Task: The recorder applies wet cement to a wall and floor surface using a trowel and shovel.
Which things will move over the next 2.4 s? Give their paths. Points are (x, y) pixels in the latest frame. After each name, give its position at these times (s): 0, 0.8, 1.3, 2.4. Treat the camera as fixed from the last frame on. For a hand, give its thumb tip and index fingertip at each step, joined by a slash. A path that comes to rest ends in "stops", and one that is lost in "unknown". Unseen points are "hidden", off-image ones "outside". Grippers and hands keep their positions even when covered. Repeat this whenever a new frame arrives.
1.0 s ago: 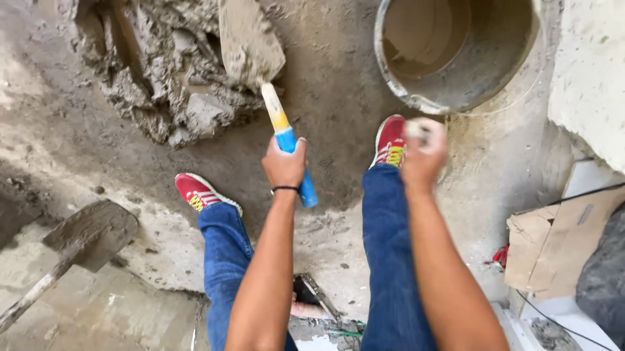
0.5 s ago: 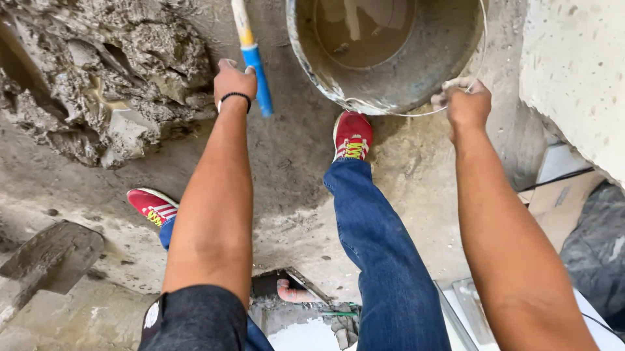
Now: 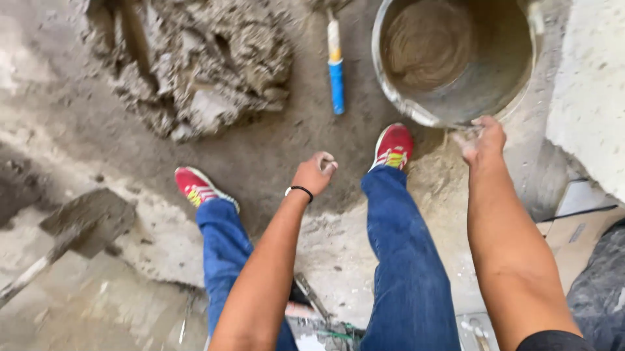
cement-stained bucket with wire handle: (455, 54) outside (69, 348) (301, 222)
left hand: (333, 167)/(328, 161) (325, 210)/(309, 190) (310, 211)/(293, 183) outside
right hand: (476, 120)/(472, 113) (353, 175)/(370, 172) (350, 169)/(361, 167) (475, 118)/(486, 110)

